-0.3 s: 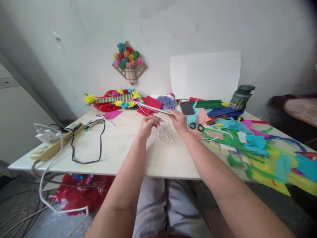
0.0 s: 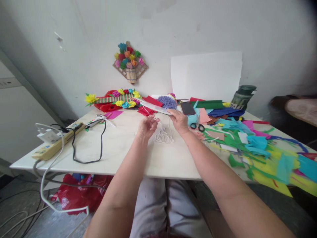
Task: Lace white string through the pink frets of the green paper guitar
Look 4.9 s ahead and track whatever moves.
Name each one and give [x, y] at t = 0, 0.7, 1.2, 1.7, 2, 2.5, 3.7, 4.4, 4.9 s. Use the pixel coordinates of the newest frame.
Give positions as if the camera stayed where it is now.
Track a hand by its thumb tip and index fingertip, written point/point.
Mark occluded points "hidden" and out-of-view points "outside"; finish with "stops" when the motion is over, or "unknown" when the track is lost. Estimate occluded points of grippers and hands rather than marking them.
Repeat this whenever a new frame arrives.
green paper guitar with pink frets: [156, 108] [157, 105] [156, 107] [157, 107] [157, 107] [159, 105] [165, 101] [176, 100] [177, 98]
left hand: [153, 119]/[155, 117] [160, 119]/[161, 119] [159, 118]/[158, 117] [159, 120]/[157, 121] [157, 118]/[156, 118] [157, 115]/[162, 118] [133, 108]/[137, 114] [119, 111]/[122, 121] [126, 117]/[124, 122]
right hand: [169, 115]/[166, 111] [172, 114]/[168, 110] [171, 115]/[167, 111] [171, 114]/[168, 111] [171, 114]/[168, 111] [172, 113]/[170, 110] [180, 108]/[180, 106] [190, 107]/[190, 107] [193, 106]/[191, 108]

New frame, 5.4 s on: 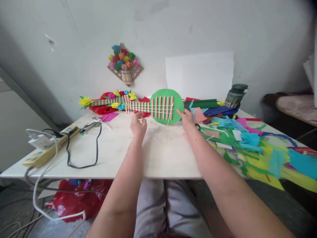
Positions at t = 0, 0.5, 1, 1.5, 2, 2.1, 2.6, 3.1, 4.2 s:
green paper guitar with pink frets: [159, 107] [148, 111] [148, 111] [149, 111] [149, 111] [150, 111] [156, 106] [161, 112] [161, 111]
left hand: [145, 120]/[144, 115] [162, 118]/[160, 119] [159, 117]/[158, 119] [157, 116]/[154, 120] [154, 114]/[151, 119] [153, 114]/[151, 119] [156, 118]/[153, 123] [148, 117]/[144, 123] [146, 117]/[143, 120]
right hand: [178, 110]/[177, 110] [168, 114]/[167, 114] [167, 114]/[166, 113] [168, 114]/[167, 112] [169, 113]/[168, 112] [169, 113]/[168, 112] [176, 110]/[176, 109] [182, 110]/[182, 108] [184, 109]/[184, 108]

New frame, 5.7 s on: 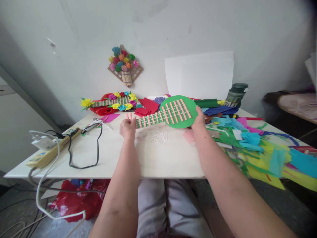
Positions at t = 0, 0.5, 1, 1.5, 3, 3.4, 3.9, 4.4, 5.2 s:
green paper guitar with pink frets: [168, 114] [177, 103] [185, 102] [186, 101] [151, 93] [144, 97] [140, 97] [142, 100] [136, 98]
white string: [158, 138] [158, 137] [160, 138] [160, 138] [166, 141] stops
left hand: [135, 118]/[132, 124] [144, 116]/[142, 125] [156, 122]/[152, 126] [155, 123]/[152, 121] [152, 121]/[152, 118] [148, 120]/[147, 118] [147, 120]/[146, 117] [147, 121]/[147, 118] [145, 119]/[144, 117]
right hand: [196, 107]/[193, 106] [168, 111]/[166, 114] [170, 112]/[170, 112] [171, 111]/[171, 112] [166, 111]/[157, 119] [164, 118]/[162, 123] [165, 118]/[166, 120] [167, 116]/[169, 118] [172, 112]/[173, 113]

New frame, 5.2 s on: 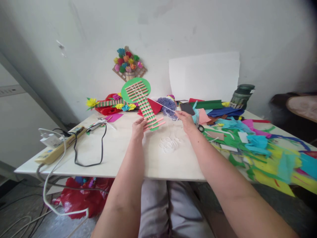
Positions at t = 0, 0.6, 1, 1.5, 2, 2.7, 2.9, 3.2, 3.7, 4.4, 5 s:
green paper guitar with pink frets: [140, 99] [135, 98] [135, 100] [138, 102] [138, 102] [142, 100] [143, 102] [138, 100] [146, 96] [161, 108] [156, 106]
left hand: [149, 120]/[148, 118] [148, 119]/[147, 118] [148, 118]/[146, 117] [148, 118]/[148, 117] [148, 118]/[148, 117] [150, 117]/[149, 117] [155, 120]/[149, 118] [152, 119]/[146, 116] [154, 120]/[150, 115] [154, 118]/[159, 119] [153, 122]/[153, 121]
right hand: [176, 113]/[176, 114] [159, 133]/[159, 136] [158, 136]/[160, 136] [158, 134]/[156, 131] [162, 130]/[157, 127] [158, 125]/[161, 127] [158, 125]/[161, 127] [157, 129]/[157, 130] [163, 119]/[161, 122] [165, 119]/[166, 122] [197, 123]/[201, 121]

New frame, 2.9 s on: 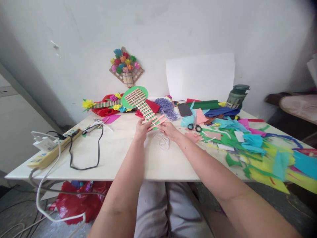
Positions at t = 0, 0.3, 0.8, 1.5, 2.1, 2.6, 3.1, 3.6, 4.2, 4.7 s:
green paper guitar with pink frets: [140, 103] [135, 101] [143, 97] [158, 108] [153, 107] [150, 110] [149, 109] stops
black-handled scissors: [195, 126] [195, 126] [195, 126] [195, 126] [193, 126] [192, 127] [192, 120] [190, 118] [166, 127] [161, 131]
left hand: [152, 121]/[147, 119] [149, 120]/[144, 117] [152, 121]/[148, 116] [151, 119]/[157, 120] [151, 123]/[151, 122] [147, 122]/[148, 121] [145, 119]/[149, 119] [144, 119]/[147, 118] [147, 127]/[147, 124] [148, 129]/[148, 122]
right hand: [156, 126]/[158, 128] [154, 130]/[155, 131] [161, 120]/[159, 123] [162, 120]/[163, 123] [195, 123]/[198, 121] [192, 126]/[194, 122] [195, 122]/[196, 120] [186, 112]/[188, 117] [166, 129]/[167, 132] [161, 134]/[163, 136]

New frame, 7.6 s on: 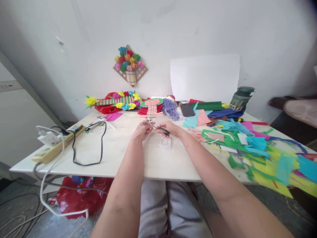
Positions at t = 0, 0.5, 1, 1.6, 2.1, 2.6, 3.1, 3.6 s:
white string: [166, 141] [166, 141] [166, 141] [167, 142] [190, 111] [177, 113] [176, 114] [167, 110]
black-handled scissors: [160, 129] [190, 115] [196, 124] [196, 125] [196, 125] [196, 125] hidden hidden
left hand: [152, 128]/[152, 122] [153, 126]/[150, 120] [152, 123]/[152, 117] [148, 119]/[150, 118] [143, 114]/[149, 118] [146, 119]/[149, 119] [146, 120]/[151, 120] [147, 121]/[151, 120]
right hand: [156, 131]/[156, 131] [185, 112]/[186, 115] [196, 123]/[202, 121] [167, 143]/[165, 140] [195, 111]/[194, 110] [182, 110]/[182, 107] [182, 117]/[181, 115] [169, 107]/[166, 104]

